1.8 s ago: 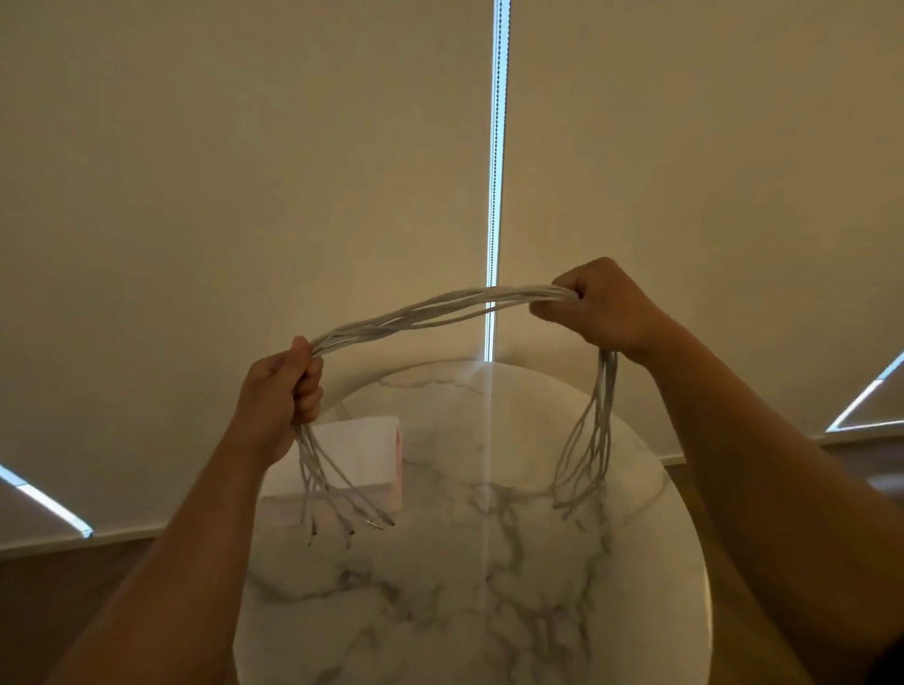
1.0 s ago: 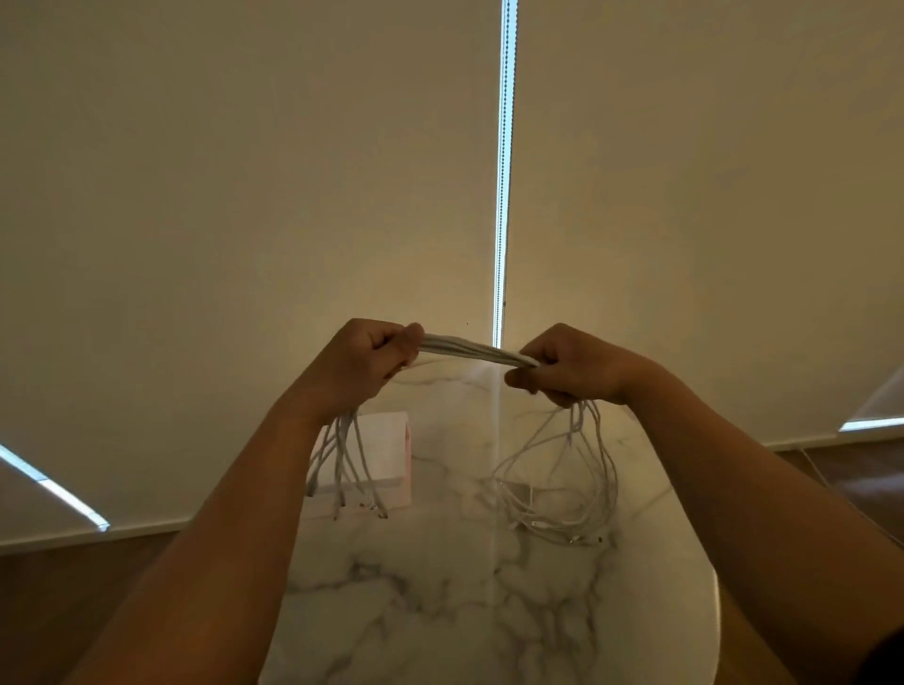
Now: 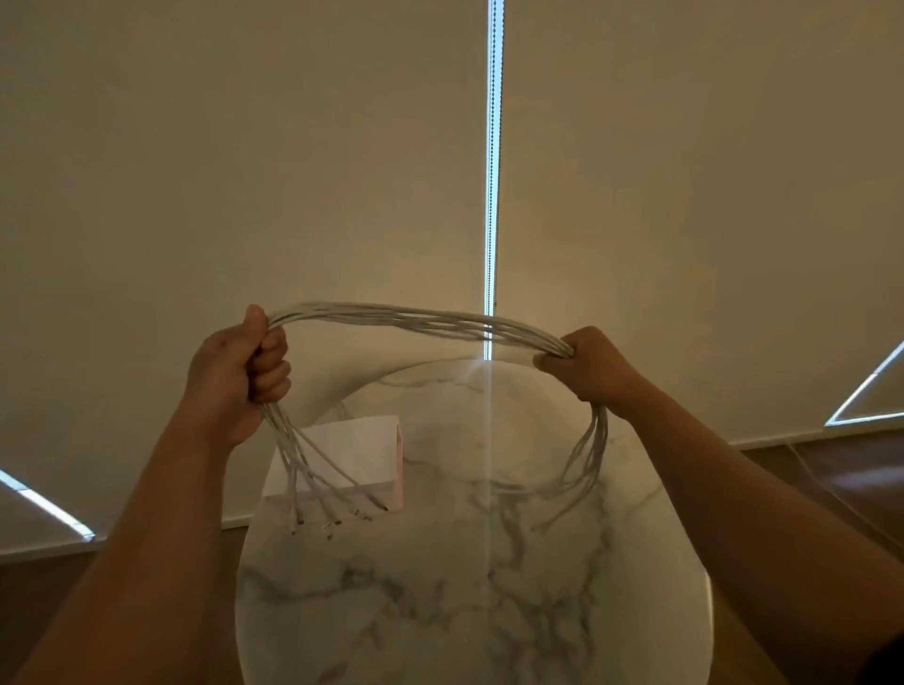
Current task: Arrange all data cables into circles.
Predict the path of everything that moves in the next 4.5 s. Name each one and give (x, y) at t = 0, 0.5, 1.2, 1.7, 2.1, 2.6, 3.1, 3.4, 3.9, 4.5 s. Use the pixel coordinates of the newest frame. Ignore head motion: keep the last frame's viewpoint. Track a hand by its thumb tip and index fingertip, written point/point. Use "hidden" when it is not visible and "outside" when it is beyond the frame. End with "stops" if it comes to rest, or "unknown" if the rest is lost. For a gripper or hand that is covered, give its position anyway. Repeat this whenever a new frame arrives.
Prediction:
bundle of white data cables: (445, 323) (447, 342) (446, 329) (390, 328) (431, 236) (442, 253) (449, 287) (462, 239) (485, 326) (504, 277)
left hand: (257, 301)/(265, 349) (394, 308)/(385, 352) (309, 281)/(301, 332) (194, 314)/(193, 371) (382, 440)/(365, 468) (378, 379)/(364, 422) (391, 362)/(372, 402) (416, 387)/(383, 427) (400, 342)/(392, 406) (418, 358)/(405, 413)
right hand: (534, 356)/(566, 371) (431, 376)/(436, 375) (455, 357)/(497, 368) (483, 353)/(521, 354) (454, 249)/(478, 264) (453, 260)/(470, 262) (440, 304)/(466, 309) (472, 248)/(490, 245) (476, 361)/(470, 333) (479, 308)/(494, 312)

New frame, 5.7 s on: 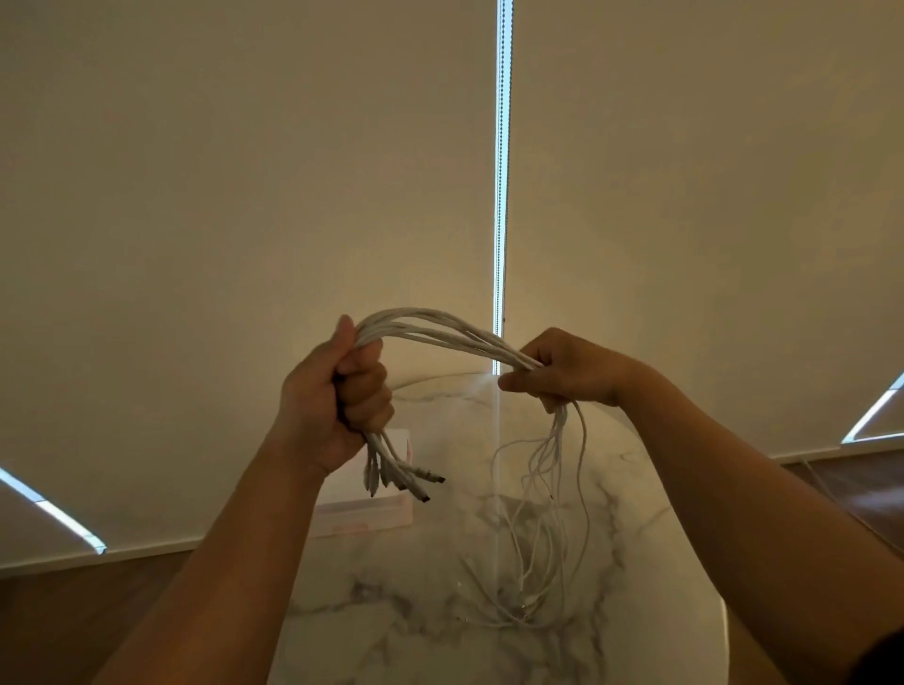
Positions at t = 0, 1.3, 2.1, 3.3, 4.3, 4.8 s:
bundle of white data cables: (501, 352) (465, 252) (481, 243) (485, 269) (449, 162) (432, 188)
left hand: (354, 313)/(345, 370) (404, 440)/(410, 469) (425, 453)/(419, 491) (393, 446)/(405, 475) (435, 455)/(448, 463) (366, 351)/(387, 314)
right hand: (501, 383)/(532, 391) (476, 254)/(519, 271) (487, 240)/(520, 244) (502, 277)/(536, 289) (454, 176)/(454, 175) (419, 206)/(418, 205)

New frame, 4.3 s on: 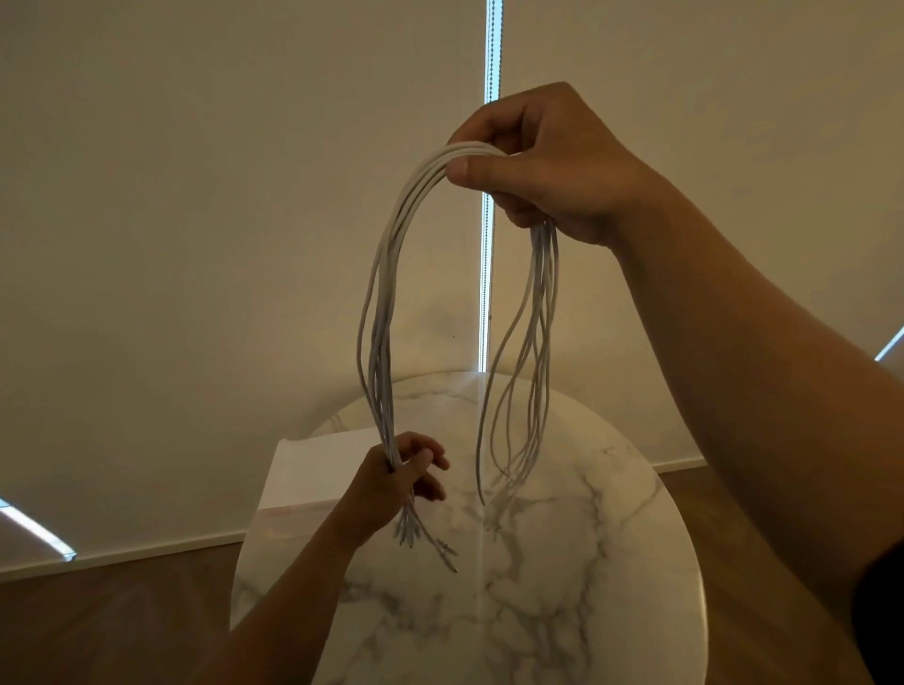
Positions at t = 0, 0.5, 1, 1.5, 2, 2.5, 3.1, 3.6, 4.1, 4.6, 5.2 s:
bundle of white data cables: (445, 157) (431, 182) (425, 228) (429, 167) (437, 161) (447, 112) (462, 105) (474, 89) (473, 86) (465, 101) (470, 123)
left hand: (427, 451)/(440, 459) (364, 344)/(382, 309) (451, 338)/(472, 287) (506, 361)/(520, 338) (497, 363)/(488, 391) (502, 428)/(503, 458) (493, 494)/(496, 494) (475, 512)/(486, 507) (444, 493)/(464, 458) (383, 484)/(404, 427) (414, 482)/(432, 482)
right hand: (453, 170)/(452, 169) (418, 200)/(416, 198) (408, 251)/(395, 244) (420, 188)/(409, 189) (426, 183)/(415, 185) (440, 136)/(431, 142) (458, 122)/(445, 128) (471, 106)/(459, 117) (472, 104)/(463, 114) (460, 116)/(450, 121) (466, 142)/(457, 146)

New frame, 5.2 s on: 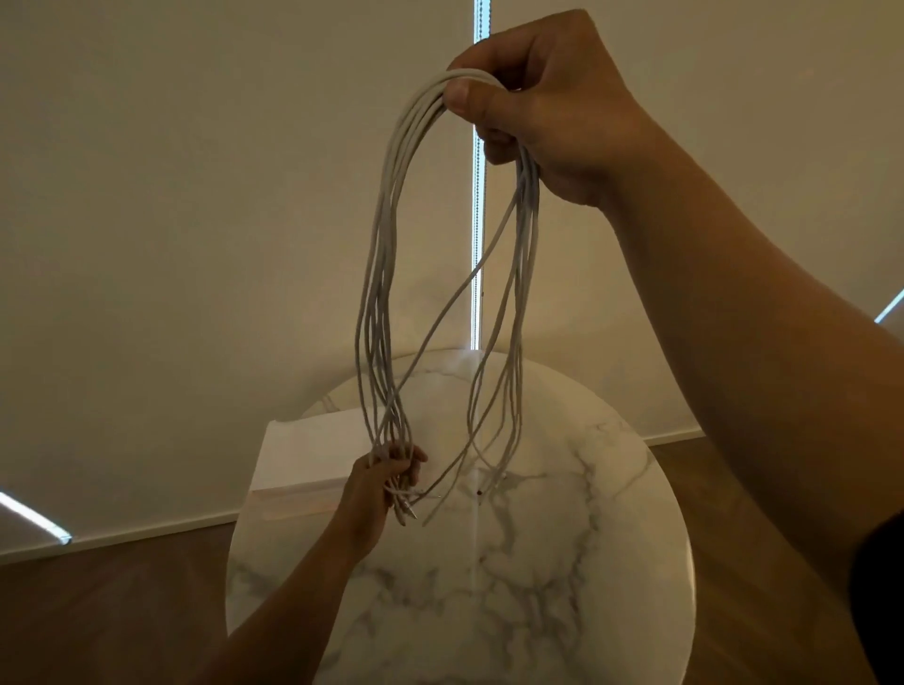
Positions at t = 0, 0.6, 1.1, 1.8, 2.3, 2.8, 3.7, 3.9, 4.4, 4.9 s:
bundle of white data cables: (455, 76) (473, 104) (426, 136) (463, 84) (495, 143) (478, 147) (489, 165) (505, 195) (488, 180) (482, 132)
left hand: (404, 462)/(423, 462) (394, 456)/(396, 480) (418, 358)/(414, 282) (495, 430)/(473, 461) (416, 409)/(440, 450) (438, 420)/(468, 449) (415, 414)/(430, 460) (389, 401)/(408, 451) (436, 431)/(468, 436) (435, 386)/(481, 420)
right hand: (450, 95)/(440, 101) (464, 122)/(453, 129) (413, 159)/(405, 164) (459, 99)/(446, 109) (506, 148)/(494, 158) (464, 163)/(455, 172) (477, 175)/(473, 185) (504, 200)/(505, 214) (478, 190)/(471, 203) (467, 149)/(458, 164)

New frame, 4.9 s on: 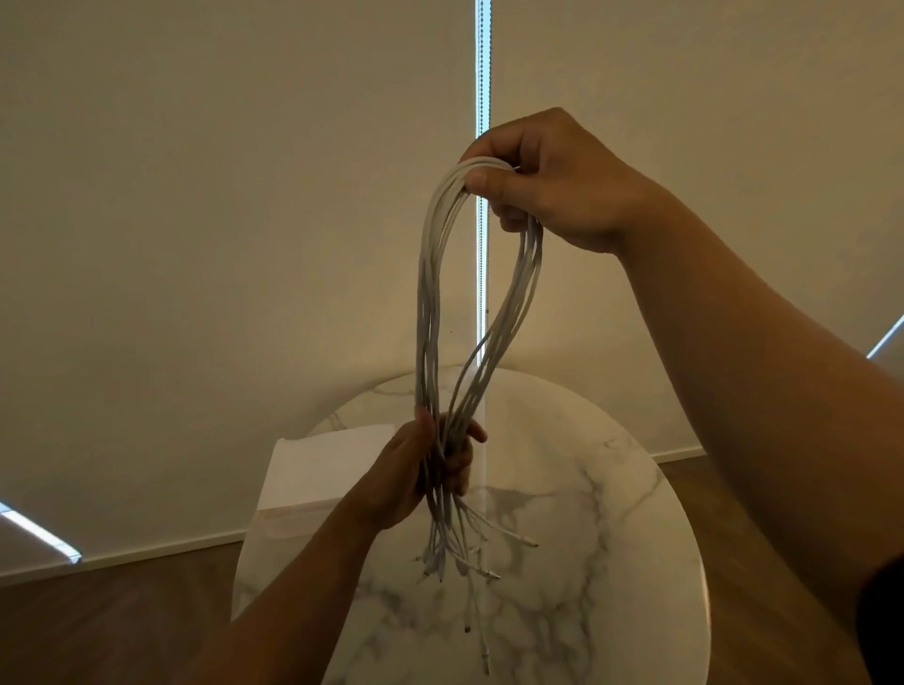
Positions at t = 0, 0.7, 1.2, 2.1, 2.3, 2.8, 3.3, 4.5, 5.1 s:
bundle of white data cables: (480, 164) (469, 413) (456, 424) (468, 390) (472, 384) (476, 416) (479, 437) (487, 496) (497, 487)
left hand: (438, 407)/(485, 440) (431, 398)/(410, 446) (460, 395)/(432, 437) (433, 360)/(425, 400) (447, 356)/(445, 391) (464, 343)/(459, 376) (433, 334)/(435, 368) (443, 402)/(464, 496) (492, 524)/(479, 509)
right hand: (465, 180)/(457, 194) (569, 385)/(541, 380) (445, 455)/(441, 451) (467, 436)/(473, 451) (451, 454)/(452, 445) (431, 481)/(436, 476) (450, 469)/(457, 477) (486, 528)/(502, 535) (503, 498)/(506, 500)

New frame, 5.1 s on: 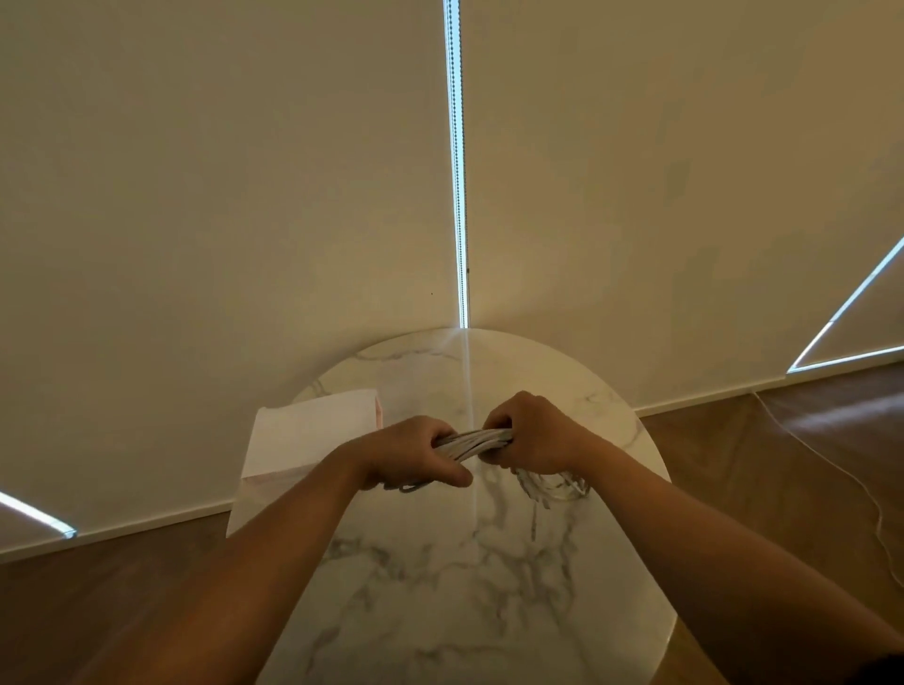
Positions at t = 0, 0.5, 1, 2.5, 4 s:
bundle of white data cables: (476, 443) (467, 436) (467, 443) (478, 440) (425, 502)
left hand: (470, 479)/(459, 465) (502, 468)/(465, 415) (509, 500)/(465, 409) (496, 492)/(481, 435) (447, 566)/(426, 489)
right hand: (482, 454)/(485, 455) (473, 428)/(458, 411) (463, 421)/(449, 398) (465, 427)/(470, 414) (412, 471)/(417, 459)

